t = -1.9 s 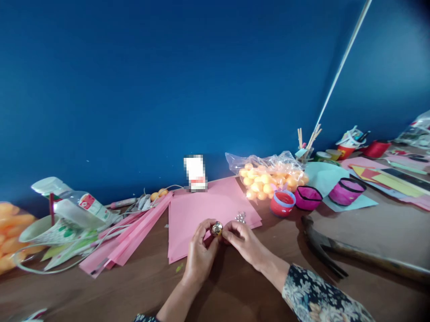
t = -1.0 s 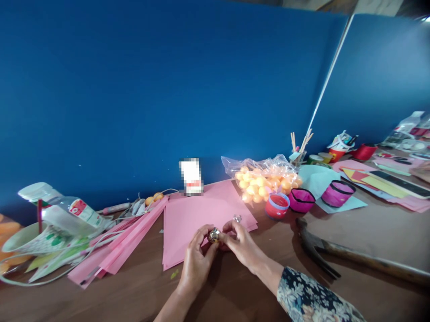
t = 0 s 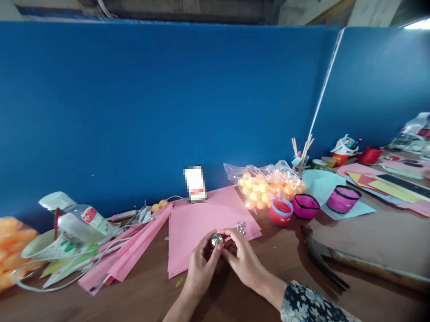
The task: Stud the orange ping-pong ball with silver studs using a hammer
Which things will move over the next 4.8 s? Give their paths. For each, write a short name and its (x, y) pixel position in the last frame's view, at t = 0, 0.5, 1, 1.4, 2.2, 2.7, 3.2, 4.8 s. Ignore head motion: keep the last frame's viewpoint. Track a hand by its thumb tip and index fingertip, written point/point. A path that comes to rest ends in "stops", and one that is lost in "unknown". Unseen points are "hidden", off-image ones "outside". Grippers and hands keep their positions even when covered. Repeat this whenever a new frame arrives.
orange ping-pong ball with silver studs: (218, 241) (220, 241) (213, 243) (215, 241) (216, 242) (216, 241) (212, 243) (203, 249)
small silver stud: hidden hidden hidden hidden hidden hidden (234, 228) (220, 246)
left hand: (220, 245)/(218, 230) (221, 246)/(221, 231) (216, 242)/(217, 232) (218, 241)/(218, 233) (218, 241)/(218, 233) (217, 242)/(217, 232) (214, 243)/(216, 234) (195, 242)/(209, 240)
right hand: (223, 247)/(219, 234) (223, 247)/(219, 233) (230, 242)/(224, 225) (244, 230)/(242, 223) (242, 222)/(237, 222) (246, 227)/(242, 223) (237, 230)/(231, 227) (225, 250)/(219, 246)

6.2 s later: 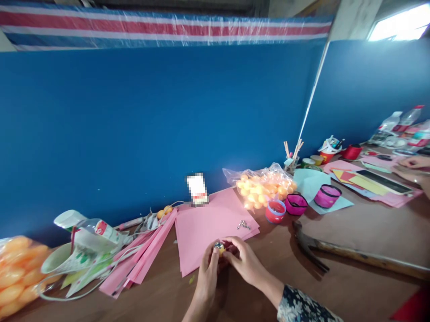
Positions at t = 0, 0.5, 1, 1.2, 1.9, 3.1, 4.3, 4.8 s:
orange ping-pong ball with silver studs: (219, 248) (220, 249) (221, 249) (220, 249) (219, 236) stops
small silver stud: hidden hidden hidden hidden (232, 230) (227, 238) stops
left hand: (218, 247)/(220, 240) (218, 247)/(219, 242) (218, 247)/(219, 242) (219, 247)/(220, 242) (216, 240)/(215, 228) (214, 238)/(216, 230) stops
right hand: (227, 251)/(223, 241) (257, 229)/(253, 228) (252, 228)/(249, 229) (252, 228)/(250, 229) (233, 229)/(232, 229) (228, 236)/(228, 239) (227, 237)/(225, 238) (227, 237)/(223, 236)

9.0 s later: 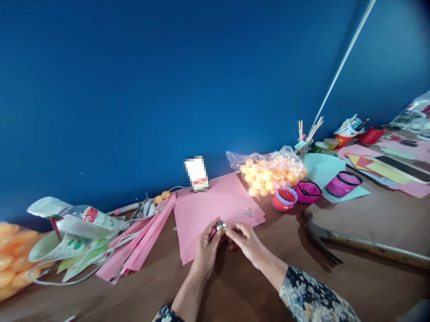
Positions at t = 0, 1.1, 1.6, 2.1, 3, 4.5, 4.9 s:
orange ping-pong ball with silver studs: (221, 227) (221, 227) (220, 227) (221, 227) (221, 227) (220, 231) (232, 243)
claw hammer with wooden handle: (353, 243) (353, 243) (353, 243) (353, 243) (353, 243) (353, 243) (364, 247)
left hand: (221, 230)/(219, 218) (221, 230)/(219, 218) (222, 230)/(220, 218) (222, 230)/(220, 218) (223, 231)/(221, 220) (219, 230)/(218, 220) (223, 241)/(227, 226)
right hand: (226, 230)/(226, 234) (226, 229)/(225, 234) (225, 229)/(225, 235) (225, 230)/(224, 235) (226, 230)/(226, 236) (283, 232)/(280, 227) (357, 246)/(338, 231)

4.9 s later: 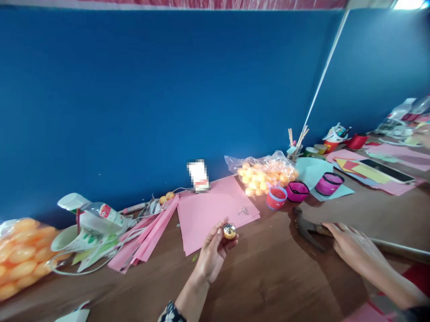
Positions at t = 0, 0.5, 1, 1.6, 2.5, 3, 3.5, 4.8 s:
orange ping-pong ball with silver studs: (229, 232) (218, 222) (217, 227) stops
claw hammer with wooden handle: (344, 237) (319, 254) (255, 243) (252, 241) (253, 241) (249, 242) (248, 245) (256, 242)
left hand: (221, 230)/(225, 218) (213, 226)/(213, 215) (213, 231)/(213, 221) stops
right hand: (339, 237)/(324, 225) (319, 264)/(312, 256) (259, 251)/(250, 251) (255, 250)/(249, 253) (254, 248)/(251, 259) (252, 247)/(248, 256) (252, 252)/(249, 262) (260, 252)/(255, 253)

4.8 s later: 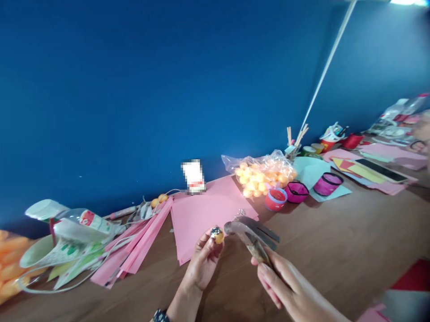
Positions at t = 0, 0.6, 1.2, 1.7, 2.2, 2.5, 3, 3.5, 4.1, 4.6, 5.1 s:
claw hammer with wooden handle: (259, 253) (331, 249) (342, 235) (336, 238) stops
right hand: (264, 265)/(258, 264) (320, 248)/(314, 237) (325, 233)/(318, 222) unknown

